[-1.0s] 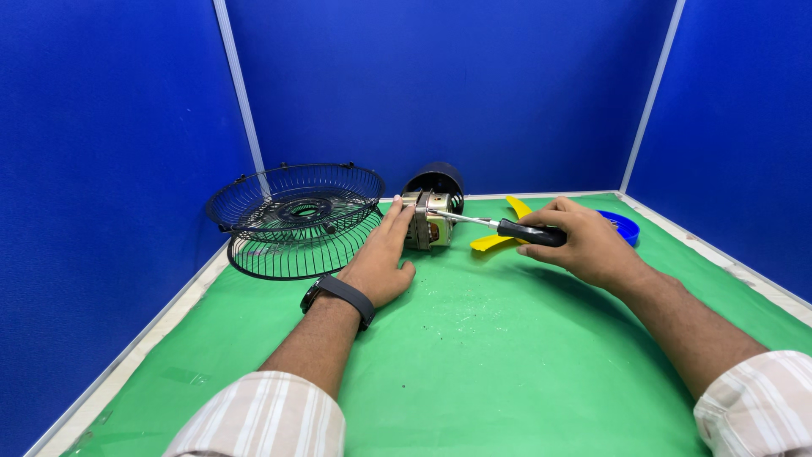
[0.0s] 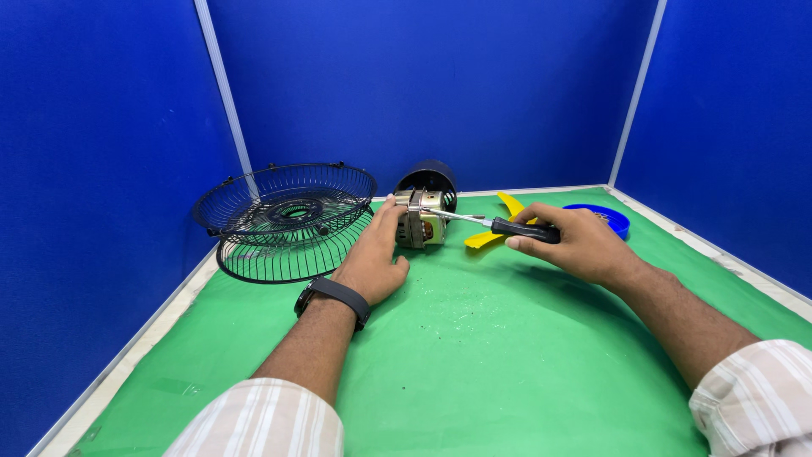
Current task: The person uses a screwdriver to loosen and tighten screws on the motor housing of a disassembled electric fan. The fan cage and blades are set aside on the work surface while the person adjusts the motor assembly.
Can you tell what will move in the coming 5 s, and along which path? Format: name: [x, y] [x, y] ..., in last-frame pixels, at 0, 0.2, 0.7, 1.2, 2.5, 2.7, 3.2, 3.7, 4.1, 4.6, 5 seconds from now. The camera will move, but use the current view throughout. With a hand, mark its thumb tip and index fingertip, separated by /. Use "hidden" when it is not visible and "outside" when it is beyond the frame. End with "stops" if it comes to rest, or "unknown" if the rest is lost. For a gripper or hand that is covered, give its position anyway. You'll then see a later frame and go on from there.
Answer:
left hand: [400, 261]/[402, 208] [397, 263]/[399, 200] [399, 263]/[402, 202] [403, 259]/[401, 200] [385, 264]/[387, 194] [386, 255]/[380, 185] [390, 254]/[382, 195] [391, 252]/[383, 201] stops
right hand: [511, 245]/[516, 229] [514, 239]/[515, 228] [516, 245]/[516, 222] [516, 237]/[515, 226] [494, 252]/[507, 238] [496, 244]/[508, 230] [519, 249]/[512, 218] [521, 242]/[516, 215] [511, 222]/[502, 213] [505, 250]/[513, 221] [509, 249]/[500, 221]

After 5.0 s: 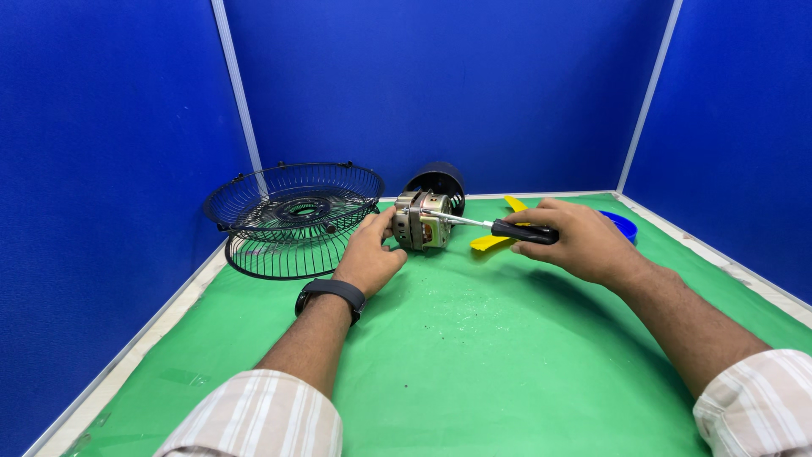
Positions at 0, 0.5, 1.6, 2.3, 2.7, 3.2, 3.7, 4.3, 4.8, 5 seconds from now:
black-handled screwdriver: [494, 227] [495, 225] [500, 222] [501, 222] [502, 222] [499, 222] [493, 268] [453, 288] stops
left hand: [397, 254]/[394, 206] [397, 254]/[394, 206] [398, 255]/[393, 206] [396, 251]/[394, 208] [398, 251]/[395, 208] [398, 254]/[392, 199] [395, 255]/[406, 204] [393, 247]/[411, 211] [392, 253]/[410, 211] [398, 252]/[408, 205]
right hand: [515, 252]/[507, 224] [521, 241]/[516, 224] [522, 233]/[523, 221] [520, 233]/[524, 222] [523, 233]/[527, 224] [521, 234]/[525, 224] [508, 265]/[518, 266] [434, 243]/[434, 210] [435, 251]/[430, 213] [435, 252]/[431, 213]

